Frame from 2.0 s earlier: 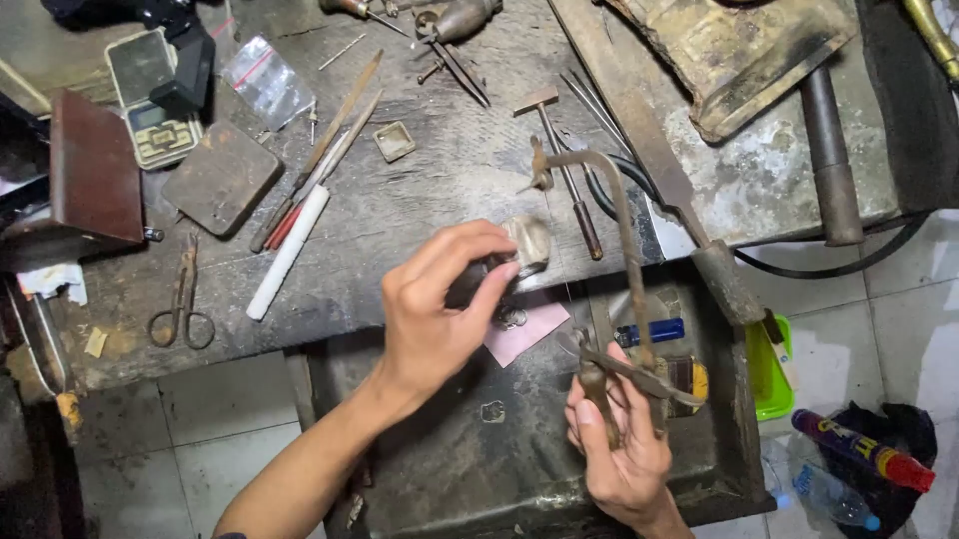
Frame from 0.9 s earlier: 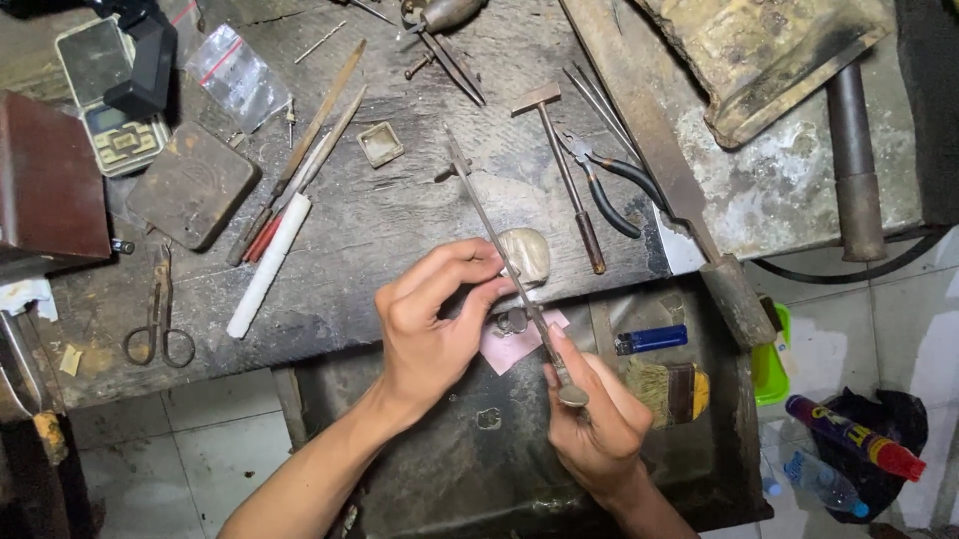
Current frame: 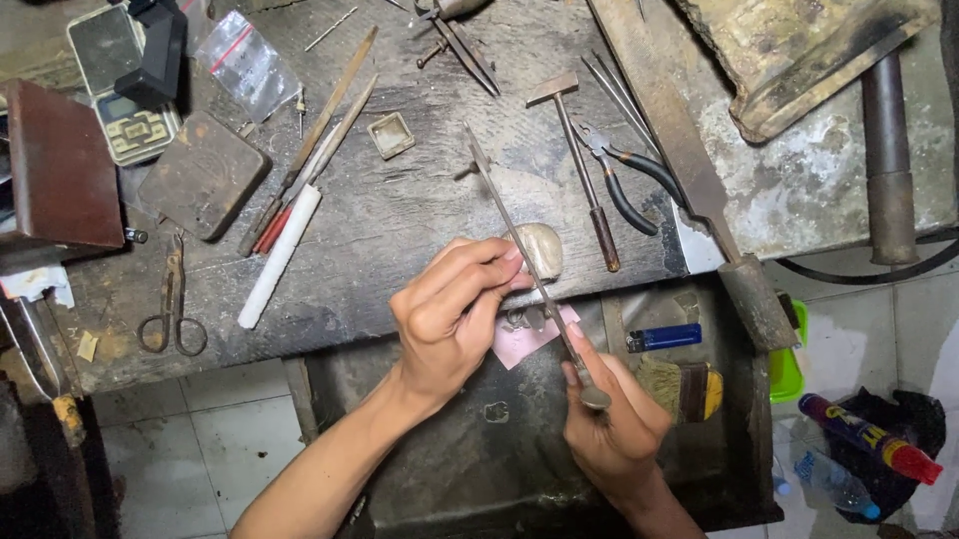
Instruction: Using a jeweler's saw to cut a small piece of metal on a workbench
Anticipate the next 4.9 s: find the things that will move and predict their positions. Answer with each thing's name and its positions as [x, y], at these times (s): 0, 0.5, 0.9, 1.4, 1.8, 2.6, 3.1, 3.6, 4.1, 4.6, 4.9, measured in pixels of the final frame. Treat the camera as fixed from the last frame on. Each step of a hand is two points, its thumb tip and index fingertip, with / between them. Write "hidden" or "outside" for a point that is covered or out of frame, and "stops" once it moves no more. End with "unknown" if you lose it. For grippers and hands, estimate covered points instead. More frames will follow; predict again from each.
jeweler's saw: [533, 275] [552, 274] [550, 266] [559, 289] [550, 275] [548, 272] [573, 311] [572, 300] [553, 268] [569, 299] [583, 291]
right hand: [566, 362]/[574, 333] [564, 374]/[566, 376] [565, 369]/[567, 369] [574, 390]/[581, 381] [573, 388]/[570, 390] [578, 381]/[577, 378] [610, 421]/[610, 395] [604, 404]/[601, 385] [579, 377]/[581, 343] [583, 400]/[591, 383] [599, 402]/[611, 369]

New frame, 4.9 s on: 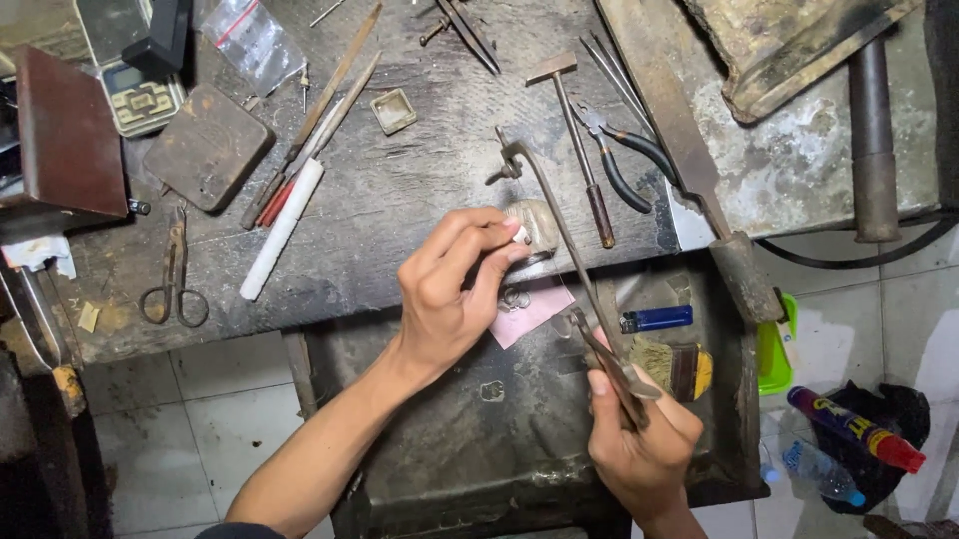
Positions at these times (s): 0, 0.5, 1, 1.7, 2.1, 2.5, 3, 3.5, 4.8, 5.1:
jeweler's saw: [578, 268] [562, 255] [557, 247] [574, 286] [574, 283] [574, 286] [562, 271] [550, 256] [574, 264] [570, 262]
right hand: [593, 375]/[605, 343] [583, 357]/[590, 329] [581, 349]/[591, 319] [604, 391]/[601, 367] [611, 392]/[607, 363] [605, 395]/[607, 371] [591, 371]/[590, 343] [584, 359]/[580, 362] [601, 372]/[605, 342] [596, 370]/[600, 342]

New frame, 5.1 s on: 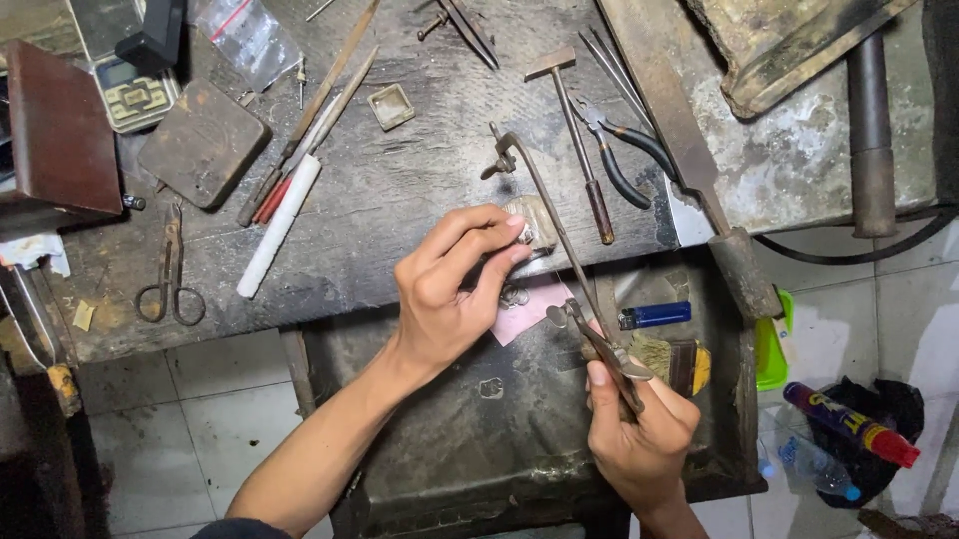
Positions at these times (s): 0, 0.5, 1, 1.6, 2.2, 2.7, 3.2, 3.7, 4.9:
jeweler's saw: [569, 259] [564, 254] [553, 258] [573, 292] [547, 226] [564, 232] [639, 247] [600, 275] [612, 269]
small silver ring: [524, 235] [525, 237] [527, 239] [528, 236] [527, 234] [530, 236] [486, 233] [449, 243] [480, 241]
left hand: [527, 244]/[518, 229] [514, 240]/[517, 240] [521, 239]/[524, 234] [518, 237]/[524, 234] [518, 233]/[522, 239] [518, 236]/[521, 241] [478, 242]/[476, 220] [303, 239]/[274, 207] [484, 251]/[482, 232]
right hand: [596, 367]/[599, 339] [591, 362]/[595, 331] [581, 357]/[583, 340] [611, 396]/[617, 381] [578, 331]/[572, 317] [586, 345]/[581, 349] [616, 372]/[627, 346] [598, 391]/[601, 373] [599, 396]/[612, 363]

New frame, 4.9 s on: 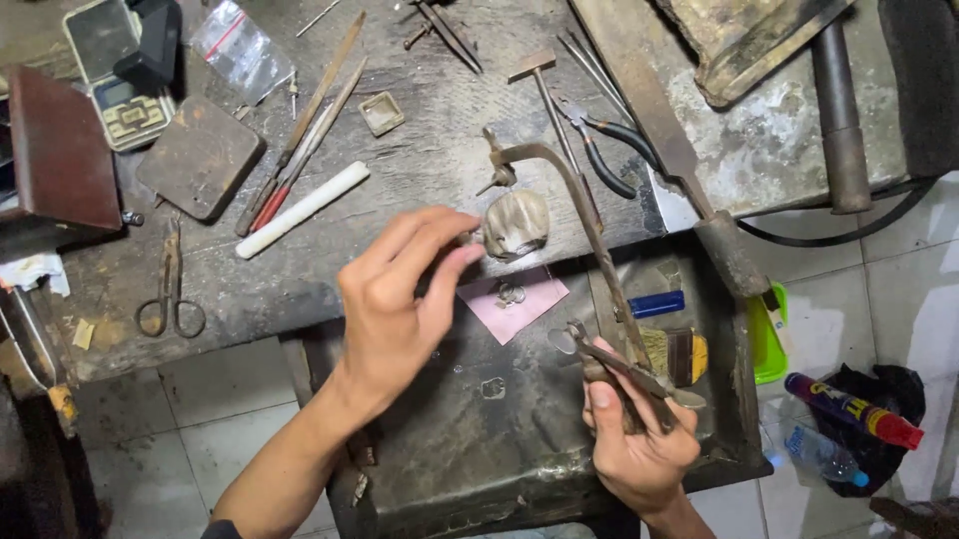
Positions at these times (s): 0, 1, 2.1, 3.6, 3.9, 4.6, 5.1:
jeweler's saw: [602, 259] [549, 221] [563, 269] [557, 264] [546, 230] [567, 254] [553, 241]
small silver ring: [472, 237] [518, 230] stops
left hand: [476, 242]/[474, 224] [514, 230]/[519, 220] [501, 225]/[514, 217] [513, 226]/[514, 228] [514, 224]/[513, 227] [512, 223]/[507, 227] [506, 225]/[508, 231]
right hand: [598, 384]/[609, 350] [565, 336]/[562, 312] [591, 390]/[579, 370] [575, 381]/[580, 352] [563, 349]/[565, 318] [581, 374]/[581, 346] [575, 357]/[571, 329]

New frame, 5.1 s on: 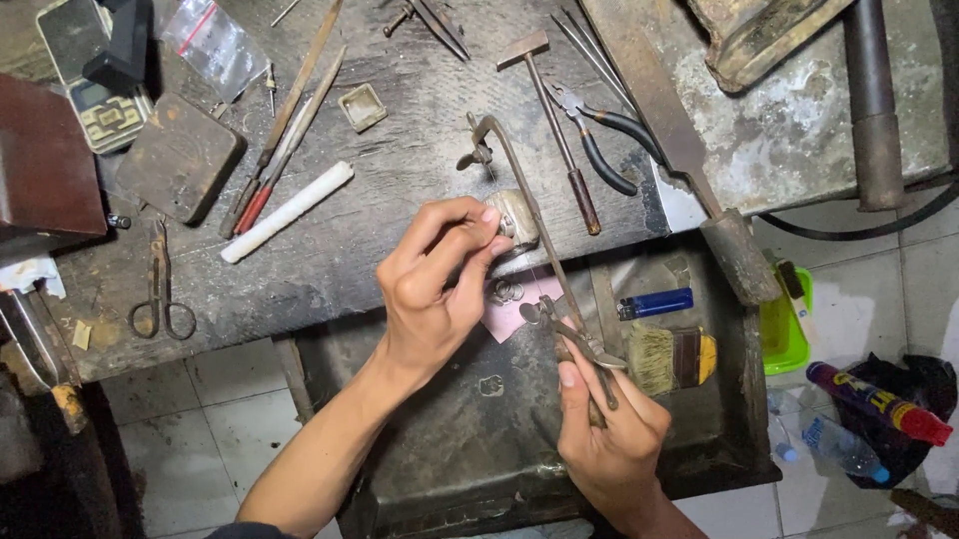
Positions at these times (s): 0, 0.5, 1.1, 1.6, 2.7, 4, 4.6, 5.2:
jeweler's saw: [547, 244] [536, 228] [559, 272] [542, 240] [544, 235] [539, 243] [551, 253] [554, 250]
right hand: [568, 367]/[564, 337] [559, 351]/[563, 325] [585, 375]/[588, 351] [565, 354]/[570, 320] [567, 346]/[572, 312] [577, 358]/[586, 341] [592, 359]/[594, 329] [584, 356]/[587, 318]

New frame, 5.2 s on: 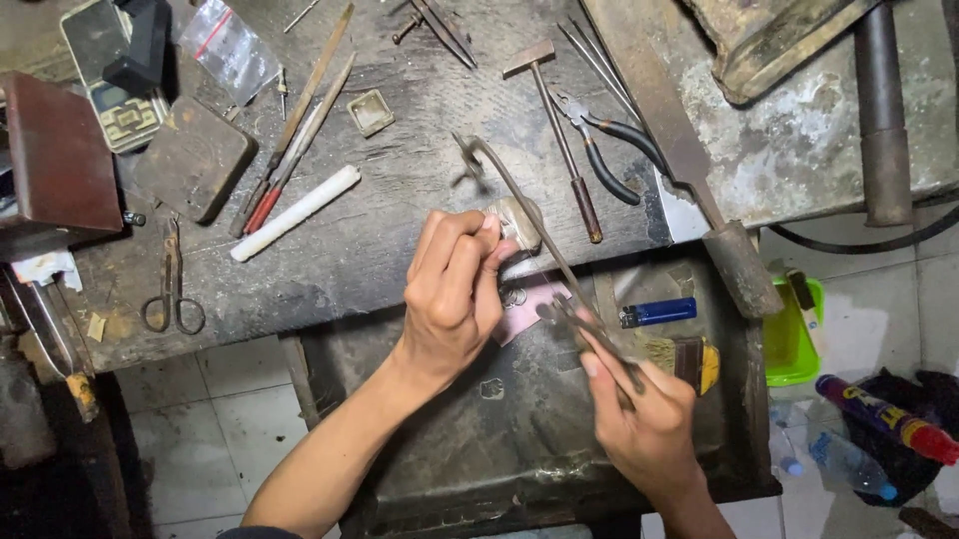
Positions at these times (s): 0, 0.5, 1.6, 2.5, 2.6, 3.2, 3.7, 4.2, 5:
jeweler's saw: [557, 258] [573, 277] [572, 262] [637, 254] [633, 244] [551, 207] [538, 190] [534, 217] [481, 235]
small silver ring: [505, 231] [505, 231] [507, 231] [489, 229] [483, 222] [503, 227] [503, 219] [471, 225] [468, 230]
left hand: [504, 235]/[492, 251] [504, 236]/[492, 252] [503, 238]/[491, 256] [482, 237]/[482, 216] [476, 229]/[480, 210] [498, 234]/[493, 222] [493, 227]/[494, 212] [466, 229]/[469, 220] [454, 232]/[462, 237]
right hand: [584, 364]/[587, 326] [604, 379]/[605, 341] [595, 363]/[595, 325] [593, 402]/[617, 364] [578, 402]/[609, 353] [565, 352]/[566, 328] [553, 337]/[559, 310] [551, 361]/[552, 358] [501, 350]/[508, 331]

